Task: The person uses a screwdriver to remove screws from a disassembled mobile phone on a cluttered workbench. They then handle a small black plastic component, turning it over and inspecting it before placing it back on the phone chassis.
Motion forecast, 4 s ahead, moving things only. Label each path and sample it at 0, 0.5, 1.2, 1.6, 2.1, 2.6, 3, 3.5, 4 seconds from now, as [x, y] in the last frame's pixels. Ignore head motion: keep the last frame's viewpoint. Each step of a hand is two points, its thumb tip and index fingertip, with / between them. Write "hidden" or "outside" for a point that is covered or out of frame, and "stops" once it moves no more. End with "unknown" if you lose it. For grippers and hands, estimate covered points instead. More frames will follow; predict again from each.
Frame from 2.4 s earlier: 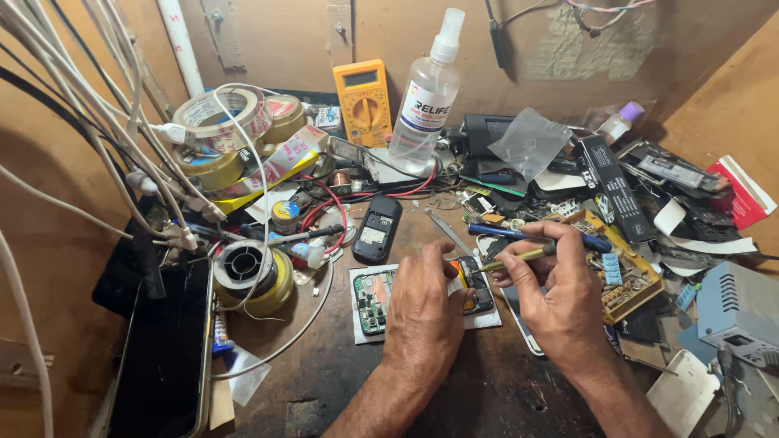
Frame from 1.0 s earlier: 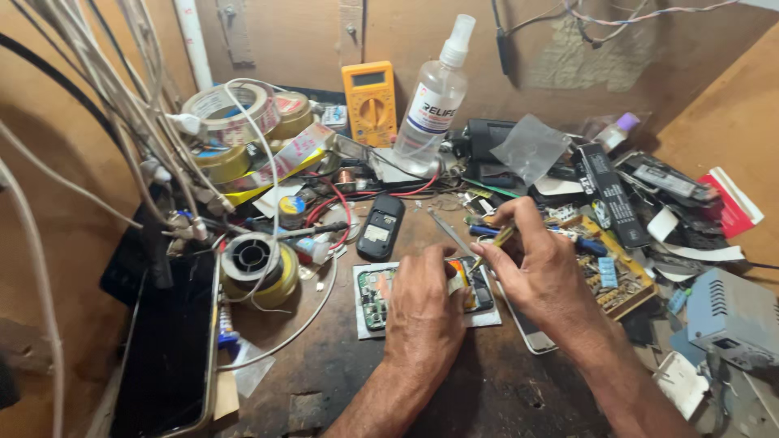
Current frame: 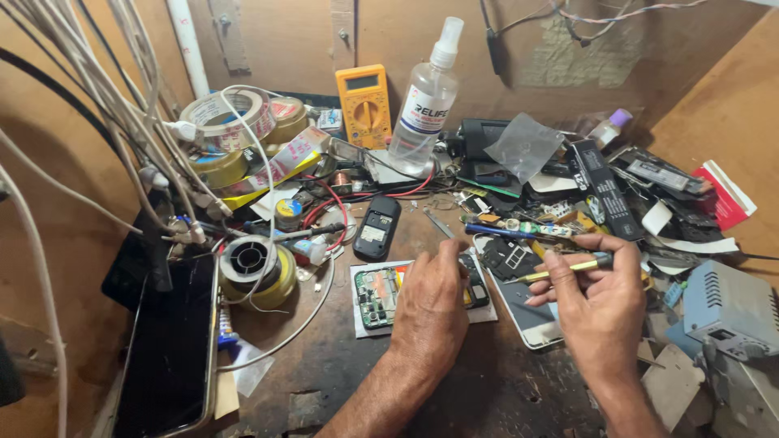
yellow precision screwdriver with black cap: [562, 270] [556, 285] [579, 281] [572, 287] [570, 283] [569, 277] [537, 269] [520, 269] [516, 270]
left hand: [455, 282]/[463, 247] [450, 277]/[463, 240] [437, 254]/[419, 237] [439, 256]/[418, 235] [429, 244]/[407, 237] [444, 247]/[414, 232] [446, 252]/[423, 243] [448, 252]/[428, 247] [450, 254]/[427, 249]
right hand: [550, 257]/[577, 242] [546, 270]/[571, 254] [583, 267]/[604, 251] [575, 271]/[594, 255] [566, 275]/[594, 256] [565, 271]/[594, 251] [533, 268]/[560, 245] [515, 270]/[543, 245] [511, 271]/[530, 253]

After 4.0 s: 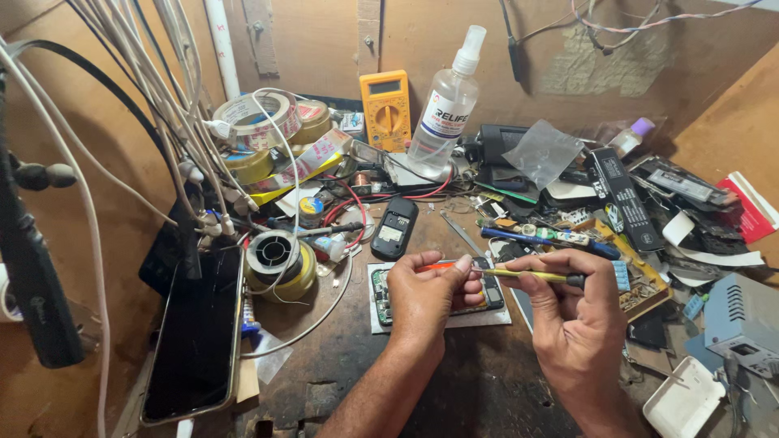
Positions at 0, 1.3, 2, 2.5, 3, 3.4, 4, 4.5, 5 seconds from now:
yellow precision screwdriver with black cap: [531, 275] [536, 275] [531, 265] [541, 272] [561, 277] [574, 301] [564, 302] stops
left hand: [465, 258]/[442, 252] [466, 259]/[440, 255] [468, 262]/[439, 257] [454, 253]/[451, 257] [457, 259]/[449, 255] [471, 319]/[452, 253] [468, 317]/[445, 250] stops
right hand: [527, 276]/[546, 259] [529, 272]/[551, 263] [515, 264]/[543, 244] [535, 261]/[561, 251] [559, 264]/[582, 257] [568, 292]/[596, 282] [559, 294]/[588, 282] stops

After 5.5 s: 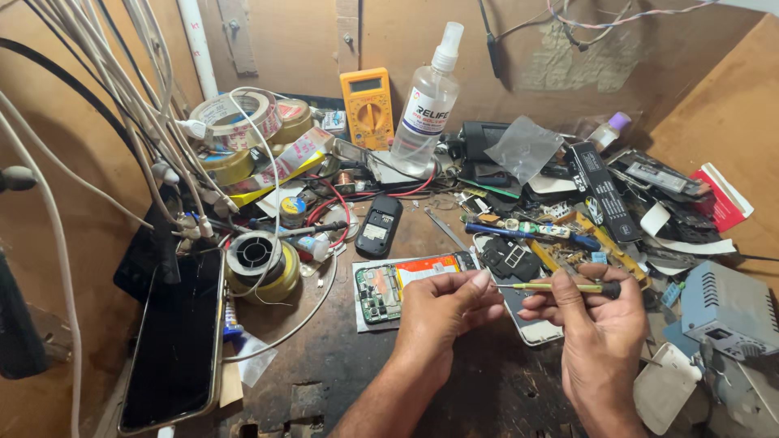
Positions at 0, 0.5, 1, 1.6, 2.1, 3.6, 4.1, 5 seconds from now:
yellow precision screwdriver with black cap: [561, 287] [584, 280] [543, 293] [535, 286] [537, 293] [498, 293] [510, 290] [544, 278]
left hand: [482, 276]/[486, 281] [482, 278]/[475, 268] [487, 274]/[459, 268] [491, 270]/[460, 266] [473, 268]/[454, 251] [442, 309]/[423, 246] stops
right hand: [562, 277]/[578, 267] [593, 269]/[618, 257] [508, 287]/[519, 283] [504, 281]/[516, 278] [510, 280]/[519, 278] [502, 305]/[505, 288] [505, 299]/[508, 288] [537, 278]/[572, 240]

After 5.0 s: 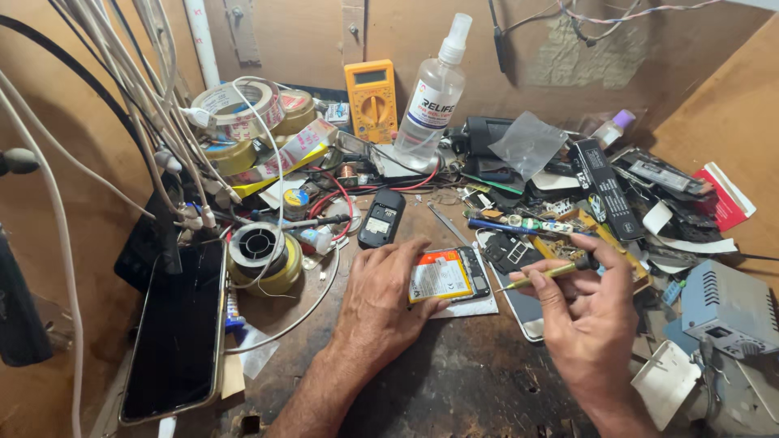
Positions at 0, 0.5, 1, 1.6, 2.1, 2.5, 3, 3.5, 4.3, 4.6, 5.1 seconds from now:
yellow precision screwdriver with black cap: [545, 275] [541, 277] [536, 279] [534, 279] [533, 278] [524, 269] stops
right hand: [539, 275]/[574, 237] [532, 281]/[561, 243] [527, 281]/[558, 244] [527, 281]/[558, 244] [525, 281]/[551, 245] [511, 267]/[536, 255] [507, 269]/[524, 252] [510, 274]/[521, 252] [507, 267]/[532, 246] [504, 269]/[530, 251] [505, 271]/[520, 255]

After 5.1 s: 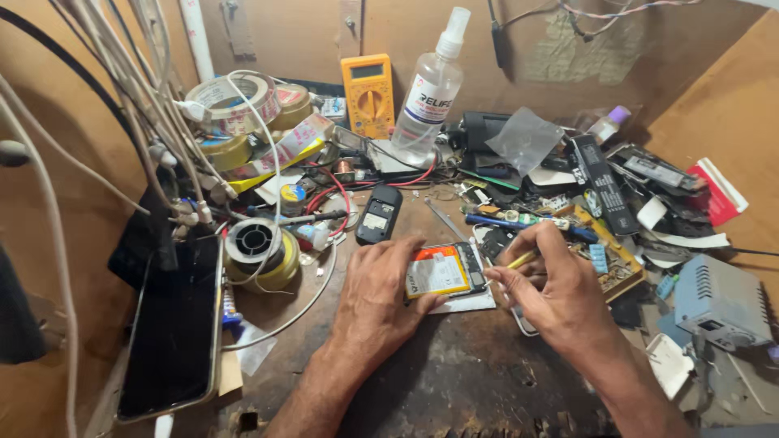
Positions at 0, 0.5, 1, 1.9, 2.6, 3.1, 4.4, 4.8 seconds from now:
yellow precision screwdriver with black cap: [515, 264] [515, 259] [595, 252] [559, 289] [540, 295] [536, 301] [549, 287] [548, 281]
right hand: [502, 266]/[517, 250] [497, 264]/[509, 248] [581, 244]/[603, 227] [539, 296]/[536, 284] [516, 302]/[517, 293] [523, 305]/[530, 295] [523, 281]/[535, 289] [521, 273]/[522, 286]

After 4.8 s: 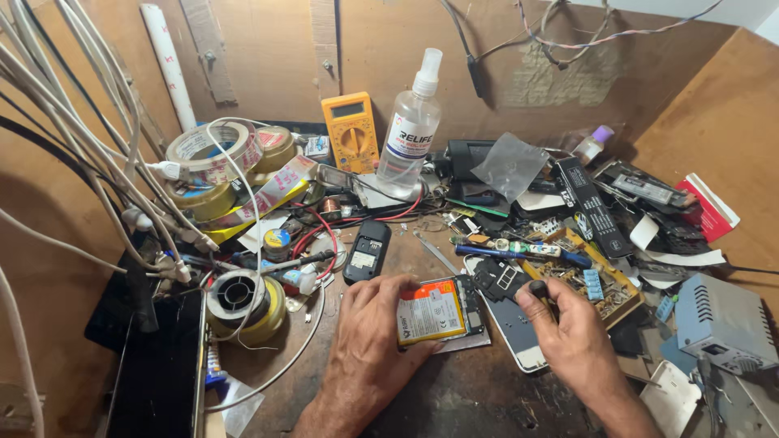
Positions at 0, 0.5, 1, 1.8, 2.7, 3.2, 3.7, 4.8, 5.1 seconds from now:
yellow precision screwdriver with black cap: [548, 303] [544, 303] [531, 300] [522, 299] [495, 289] [496, 290] [508, 285] [501, 287] [498, 287]
right hand: [520, 296]/[522, 309] [519, 296]/[513, 301] [507, 295]/[510, 303] [499, 292]/[505, 298] [478, 287]/[487, 283] [478, 288]/[484, 283] [489, 283]/[494, 281] [485, 287]/[494, 282] [487, 291]/[493, 281]

